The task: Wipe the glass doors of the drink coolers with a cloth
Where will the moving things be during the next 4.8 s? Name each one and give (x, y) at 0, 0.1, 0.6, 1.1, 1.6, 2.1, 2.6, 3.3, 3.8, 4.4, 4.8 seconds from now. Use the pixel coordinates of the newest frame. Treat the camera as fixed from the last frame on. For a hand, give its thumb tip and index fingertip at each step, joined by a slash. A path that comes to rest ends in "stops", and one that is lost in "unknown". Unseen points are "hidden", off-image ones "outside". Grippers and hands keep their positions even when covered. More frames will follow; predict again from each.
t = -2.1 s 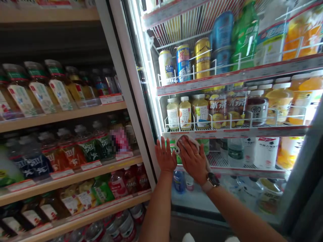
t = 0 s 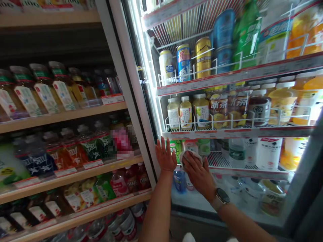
white cleaning cloth: (191, 159) (187, 147) (193, 171) (189, 148) (192, 156) (191, 159) (186, 137) (184, 144) (193, 168) (185, 144) (193, 164)
right hand: (186, 167)/(180, 157) (182, 158)/(178, 147) (190, 178)/(184, 169) (182, 158)/(179, 147) (188, 165)/(182, 155) (187, 167)/(182, 157) (180, 148)/(176, 136) (182, 155)/(175, 144) (191, 176)/(183, 166) (183, 155)/(177, 143) (191, 172)/(184, 161)

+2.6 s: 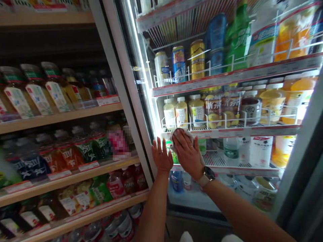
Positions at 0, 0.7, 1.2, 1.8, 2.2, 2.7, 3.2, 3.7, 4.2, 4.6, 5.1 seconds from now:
white cleaning cloth: (182, 137) (180, 144) (189, 168) (181, 145) (189, 164) (185, 155) (179, 145) (186, 164) (176, 137) (176, 139) (178, 141)
left hand: (169, 151)/(163, 141) (170, 151)/(163, 140) (169, 151)/(163, 141) (169, 151)/(163, 141) (168, 151)/(163, 141) (169, 151)/(163, 141) (169, 151)/(163, 141) (169, 151)/(163, 141) (170, 152)/(163, 141) (170, 152)/(163, 140) (185, 153)/(176, 139)
right hand: (176, 149)/(172, 137) (178, 155)/(171, 144) (187, 175)/(179, 166) (179, 155)/(173, 143) (187, 171)/(180, 161) (183, 165)/(176, 155) (178, 156)/(172, 145) (185, 174)/(177, 164) (174, 149)/(168, 136) (172, 150)/(168, 137) (191, 151)/(185, 135)

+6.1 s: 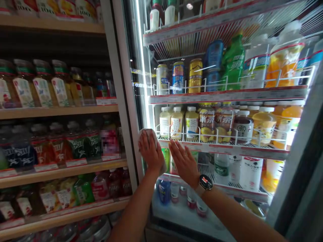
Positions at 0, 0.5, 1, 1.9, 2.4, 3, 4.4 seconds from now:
white cleaning cloth: (147, 138) (150, 171) (148, 147) (147, 161) (145, 127) (149, 168) (155, 169)
left hand: (157, 143)/(151, 132) (156, 171)/(149, 161) (157, 153)/(151, 141) (154, 165)/(147, 154) (154, 134)/(147, 122) (157, 169)/(151, 159) (163, 175)/(162, 166)
right hand: (176, 158)/(169, 145) (169, 160)/(167, 147) stops

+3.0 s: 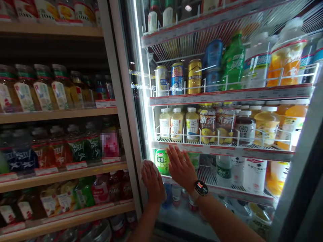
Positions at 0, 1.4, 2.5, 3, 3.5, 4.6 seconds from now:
white cleaning cloth: (149, 171) (156, 172) (152, 150) (157, 173) (153, 149) (156, 182)
left hand: (158, 172)/(151, 162) (164, 178)/(163, 168) (161, 159)/(156, 148) (165, 177)/(162, 167) (163, 155)/(158, 143) (162, 184)/(162, 175)

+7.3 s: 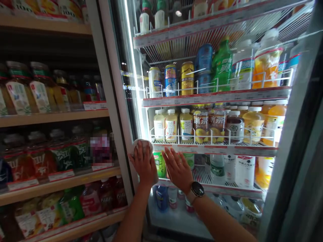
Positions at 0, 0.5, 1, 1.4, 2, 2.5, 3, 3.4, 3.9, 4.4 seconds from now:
white cleaning cloth: (141, 149) (146, 171) (142, 158) (149, 166) (151, 160) (175, 155) (178, 143) (185, 165) (186, 119) (213, 185)
left hand: (151, 155)/(147, 144) (154, 174)/(150, 163) (151, 164)/(145, 153) (157, 172)/(155, 161) (157, 166)/(154, 154) (183, 157)/(186, 145) (188, 151)/(191, 137) (193, 172)/(200, 161) (196, 126)/(196, 109) (224, 193)/(232, 183)
right hand: (168, 164)/(161, 153) (167, 164)/(162, 153) (167, 165)/(161, 153) (167, 164)/(161, 153) (172, 166)/(164, 154) (204, 158)/(207, 142) (204, 158)/(206, 142) (203, 158)/(205, 142) (217, 159)/(216, 144) (237, 158)/(247, 143)

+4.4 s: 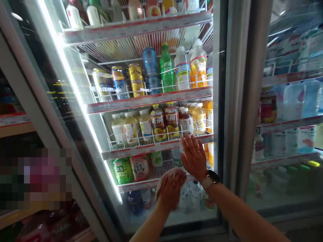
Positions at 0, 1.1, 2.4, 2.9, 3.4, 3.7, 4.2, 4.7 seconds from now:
white cleaning cloth: (170, 181) (145, 153) (85, 155) (103, 203) (94, 159) (101, 196) (80, 151) (106, 180)
left hand: (179, 185)/(184, 174) (152, 156)/(158, 145) (101, 158)/(88, 146) (116, 201)/(104, 194) (108, 161)/(96, 150) (113, 194)/(104, 185) (93, 152)/(79, 140) (118, 178)/(109, 169)
right hand: (182, 153)/(183, 140) (183, 154)/(184, 140) (119, 172)/(110, 160) stops

